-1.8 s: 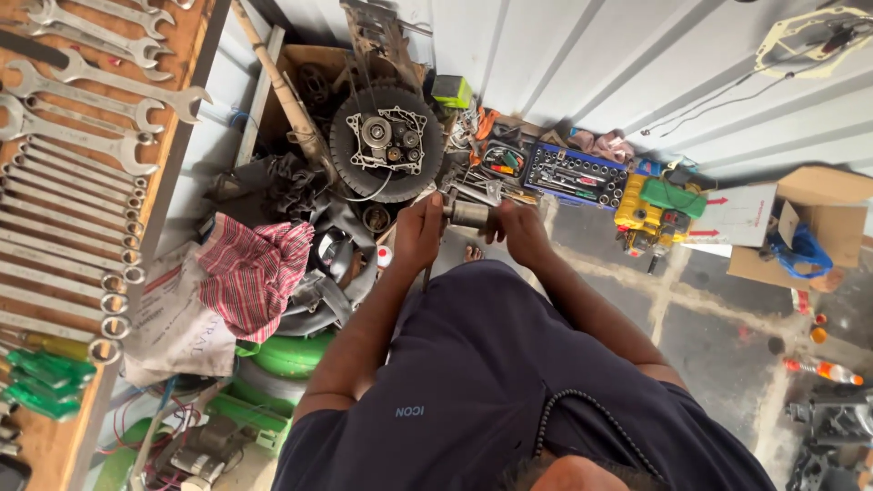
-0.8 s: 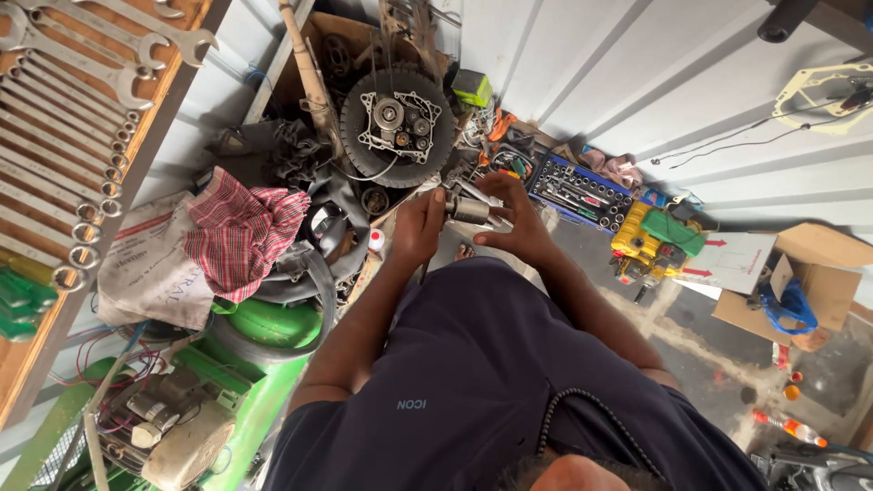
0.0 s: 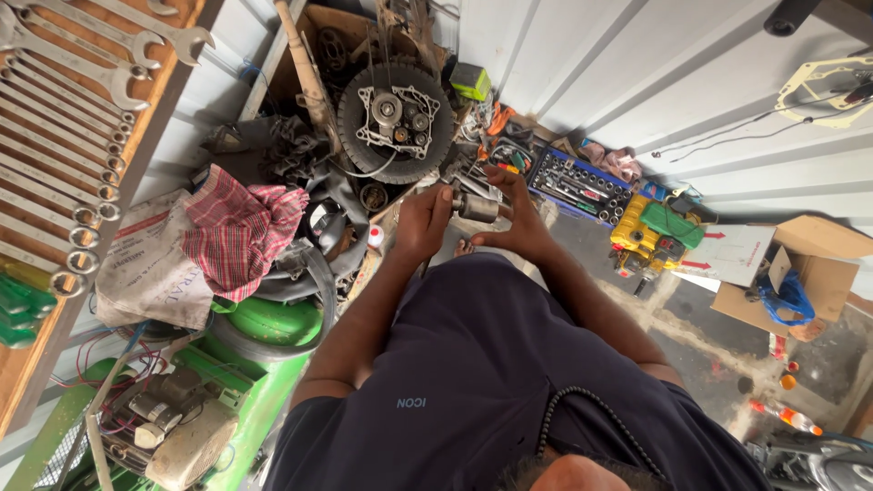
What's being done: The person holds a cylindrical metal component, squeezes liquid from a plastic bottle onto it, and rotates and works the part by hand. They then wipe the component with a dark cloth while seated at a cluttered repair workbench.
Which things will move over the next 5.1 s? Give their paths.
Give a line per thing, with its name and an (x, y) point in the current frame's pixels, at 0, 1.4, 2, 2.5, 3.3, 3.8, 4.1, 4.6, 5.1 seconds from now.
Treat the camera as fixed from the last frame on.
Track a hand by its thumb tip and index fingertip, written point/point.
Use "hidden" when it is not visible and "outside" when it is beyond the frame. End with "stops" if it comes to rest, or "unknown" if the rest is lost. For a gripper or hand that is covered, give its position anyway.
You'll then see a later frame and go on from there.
right hand: (476, 237)/(490, 186) (499, 202)/(480, 212) (501, 212)/(481, 199) (490, 240)/(488, 193) (478, 248)/(483, 193) (507, 214)/(489, 224) (490, 231)/(481, 197) (492, 228)/(484, 193) (510, 198)/(480, 224)

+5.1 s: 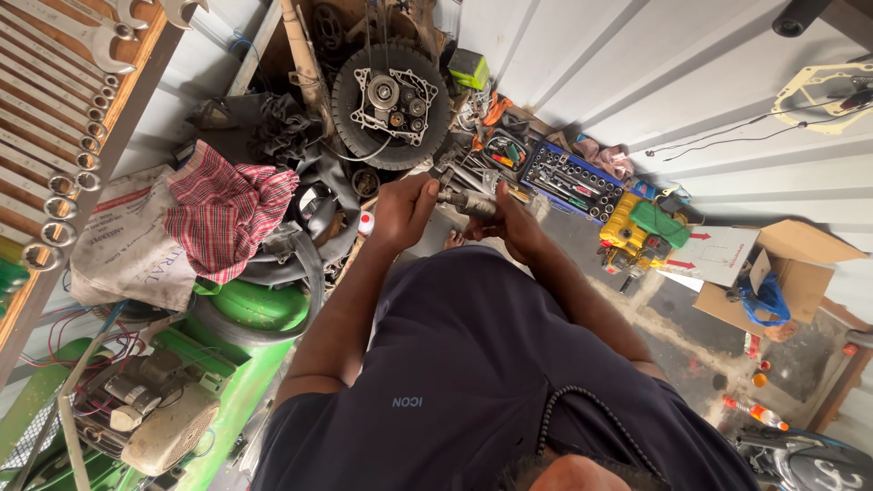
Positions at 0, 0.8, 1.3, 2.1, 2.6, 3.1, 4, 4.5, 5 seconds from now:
left hand: (434, 180)/(425, 198) (423, 173)/(425, 202) (417, 169)/(421, 199) (422, 174)/(425, 207) stops
right hand: (504, 187)/(473, 213) (508, 193)/(496, 210) (475, 217)/(490, 179) (503, 203)/(493, 208) (478, 219)/(493, 186) (503, 203)/(490, 190) (498, 207)/(488, 195) (533, 195)/(493, 223) (509, 200)/(484, 196)

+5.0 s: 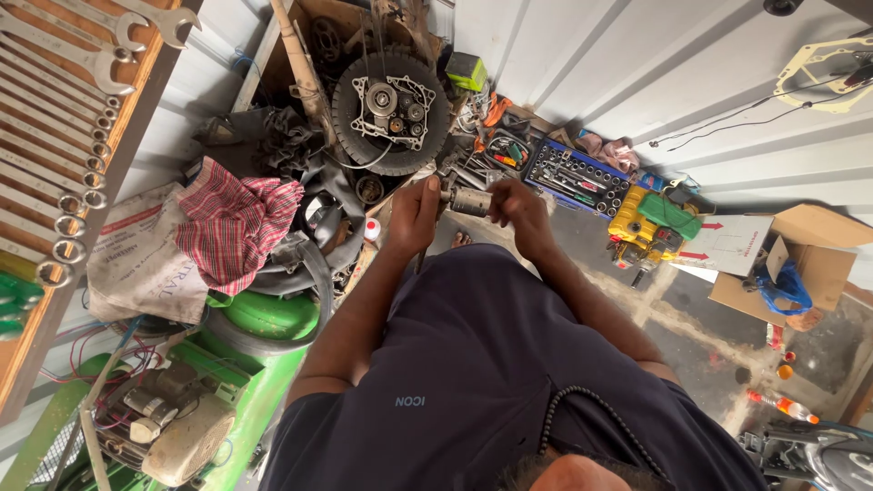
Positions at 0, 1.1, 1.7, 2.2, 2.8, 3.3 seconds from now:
cylindrical metal component: (469, 202) (447, 179) (423, 182) (413, 182) stops
left hand: (433, 180)/(433, 213) (411, 155)/(413, 186) (391, 150)/(391, 180) (384, 148)/(384, 179) (383, 150)/(379, 179) (377, 146)/(378, 177)
right hand: (515, 199)/(491, 196) (478, 191)/(465, 203) (446, 192)/(436, 196) (414, 211)/(435, 172) (438, 193)/(429, 201) (399, 221)/(430, 171)

